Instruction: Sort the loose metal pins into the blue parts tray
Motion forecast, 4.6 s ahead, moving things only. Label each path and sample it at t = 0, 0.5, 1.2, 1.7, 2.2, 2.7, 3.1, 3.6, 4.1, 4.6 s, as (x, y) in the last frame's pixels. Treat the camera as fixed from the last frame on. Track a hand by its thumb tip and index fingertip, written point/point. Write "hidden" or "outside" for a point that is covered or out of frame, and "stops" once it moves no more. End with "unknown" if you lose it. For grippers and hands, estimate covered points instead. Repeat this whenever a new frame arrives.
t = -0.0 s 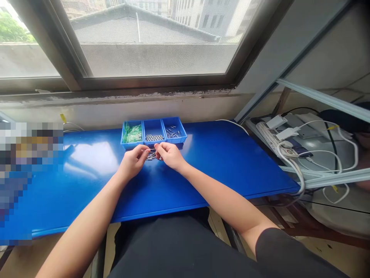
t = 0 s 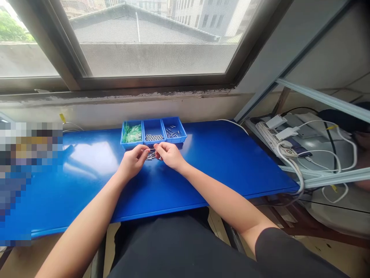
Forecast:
small threaded metal pin: (153, 149) (151, 148) (151, 147) (169, 134) (170, 134) hidden hidden hidden hidden hidden
right hand: (154, 144)/(157, 155) (152, 148)/(155, 149) (153, 147)/(153, 145) (168, 135)/(169, 134) (172, 135)/(171, 133) (158, 149)/(155, 148) (157, 156)/(153, 154) (158, 157)/(153, 155) (159, 156)/(154, 155) (161, 156)/(154, 155)

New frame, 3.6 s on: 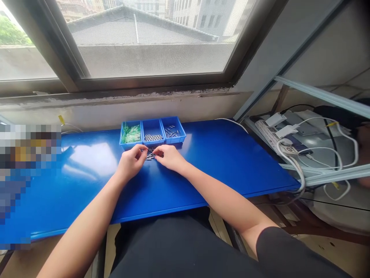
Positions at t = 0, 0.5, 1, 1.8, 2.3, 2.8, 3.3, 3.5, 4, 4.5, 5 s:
small threaded metal pin: hidden hidden (154, 154) (151, 150) (149, 148) stops
right hand: (157, 157)/(153, 155) (158, 156)/(153, 155) (161, 156)/(153, 155) (151, 148)/(154, 147) stops

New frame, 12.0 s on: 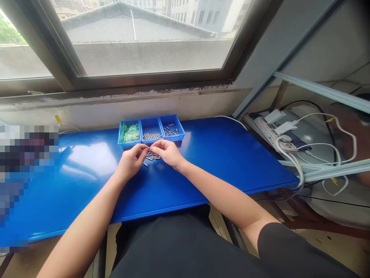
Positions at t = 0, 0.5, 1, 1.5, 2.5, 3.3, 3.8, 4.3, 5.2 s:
small threaded metal pin: (150, 148) (151, 147) (165, 137) (167, 134) hidden hidden hidden hidden hidden
right hand: (149, 149)/(151, 149) (150, 144)/(152, 153) (163, 133)/(164, 141) (165, 132)/(164, 141) (156, 148)/(155, 148) (152, 149)/(152, 147) stops

